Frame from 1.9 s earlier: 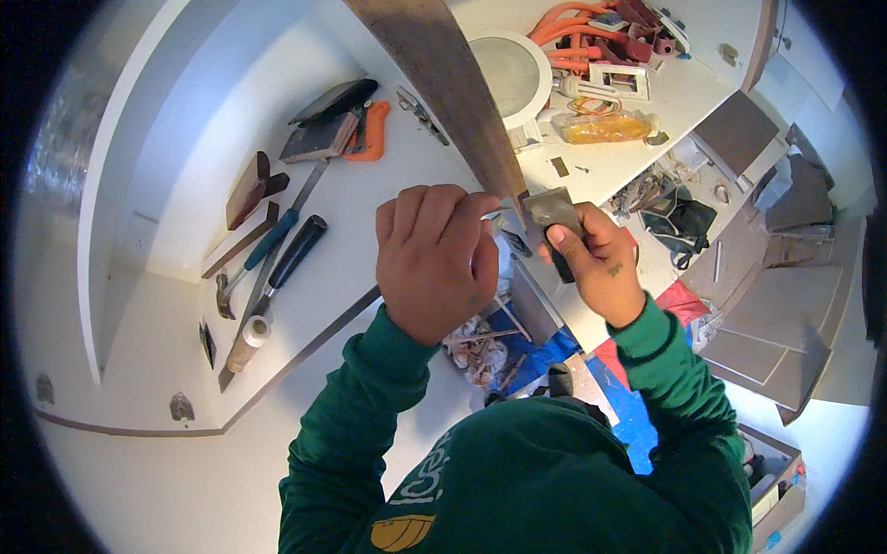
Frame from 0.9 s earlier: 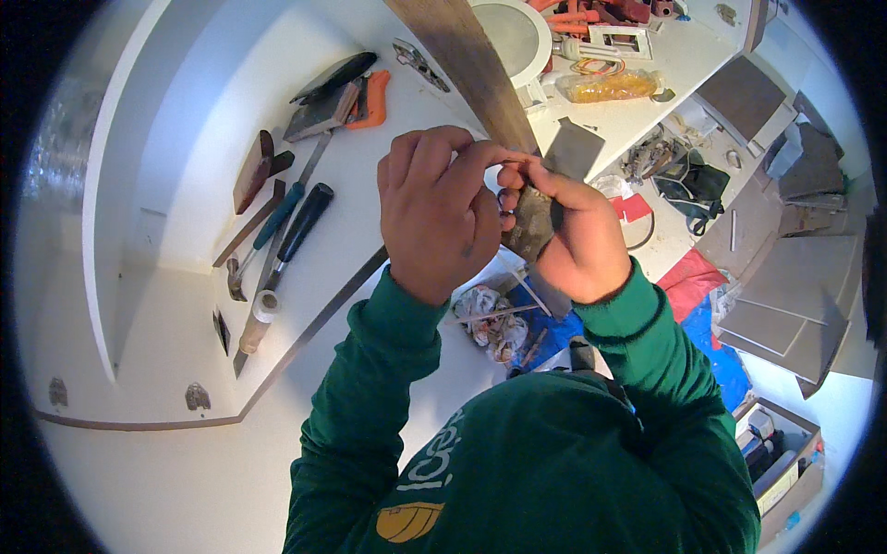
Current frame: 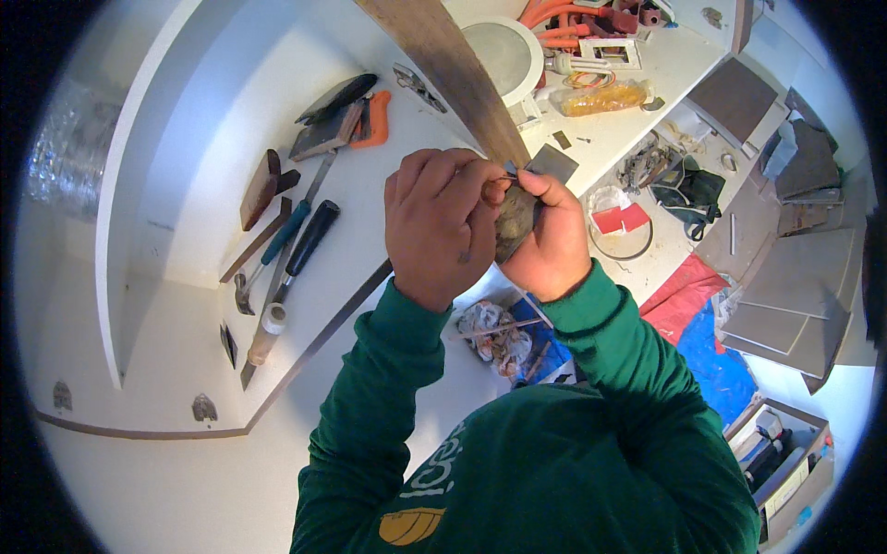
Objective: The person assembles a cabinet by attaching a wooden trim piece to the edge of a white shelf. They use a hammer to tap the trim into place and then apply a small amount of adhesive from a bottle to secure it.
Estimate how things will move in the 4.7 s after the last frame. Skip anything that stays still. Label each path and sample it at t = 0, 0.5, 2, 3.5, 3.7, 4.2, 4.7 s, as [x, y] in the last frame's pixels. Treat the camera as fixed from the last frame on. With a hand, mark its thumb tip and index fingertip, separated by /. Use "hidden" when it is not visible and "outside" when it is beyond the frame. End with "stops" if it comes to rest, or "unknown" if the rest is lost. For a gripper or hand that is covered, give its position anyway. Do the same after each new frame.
flat dark metal plane blade: [528, 199] [529, 198] [551, 163] [587, 124] [584, 118] [580, 117] [574, 128]
left hand: [481, 197]/[493, 176] [476, 200]/[493, 175] [479, 202]/[494, 175] [480, 183]/[476, 163] [492, 186]/[484, 160] stops
right hand: [527, 170]/[511, 177] [525, 173]/[507, 176] [512, 159]/[519, 173] [581, 147]/[585, 154] [580, 136]/[595, 140] [590, 138]/[591, 122] [589, 145]/[581, 121]

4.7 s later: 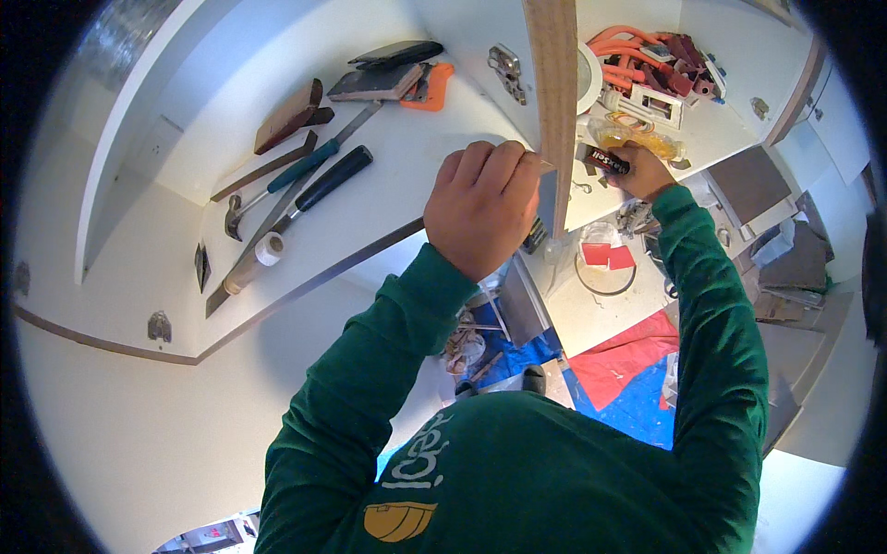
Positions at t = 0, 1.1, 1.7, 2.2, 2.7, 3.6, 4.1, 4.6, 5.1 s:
thin wood-grain trim strip: [388, 242] [392, 241] [388, 243] [390, 241] [383, 246] [399, 235] [395, 238] [392, 240] [413, 229]
left hand: [529, 182]/[534, 163] [515, 191]/[533, 169] [511, 193]/[522, 163] [528, 191]/[533, 169] [526, 196]/[537, 173] [524, 186]/[531, 171] [525, 193]/[536, 167] [509, 187]/[520, 168] [520, 173]/[551, 186]
right hand: [610, 179]/[609, 156] [554, 173]/[590, 163] [552, 172]/[589, 168] [552, 171]/[586, 169] [568, 177]/[583, 182] [541, 186]/[537, 182] [550, 185]/[547, 181] [548, 192]/[540, 175] [566, 211]/[553, 175]

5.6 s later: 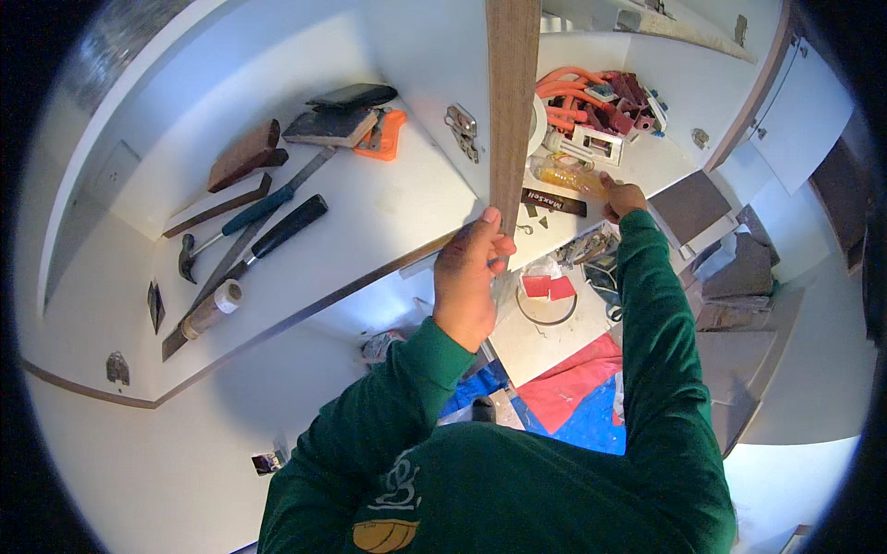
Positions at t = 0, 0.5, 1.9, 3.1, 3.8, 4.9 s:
clear plastic bottle of amber adhesive: [571, 179] [573, 182] [640, 257] [668, 256] [664, 261] [674, 240]
left hand: [487, 217]/[492, 225] [495, 223]/[502, 225] [483, 236]/[499, 236] stops
right hand: [599, 169]/[606, 200] [599, 167]/[602, 184] [678, 278]/[663, 245] [709, 280]/[711, 238] [706, 282]/[696, 248] [711, 253]/[693, 202]

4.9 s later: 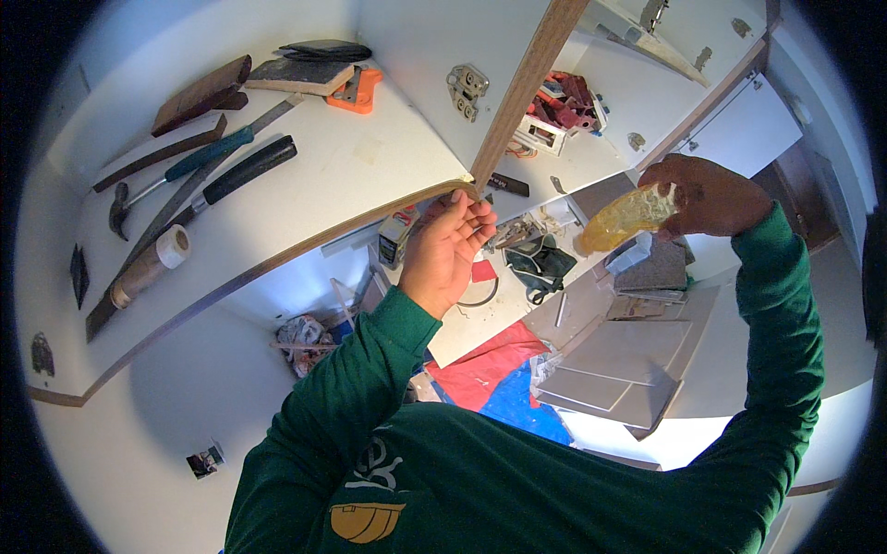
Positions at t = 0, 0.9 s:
right hand: [662, 230]/[647, 188] [683, 209]/[677, 190]

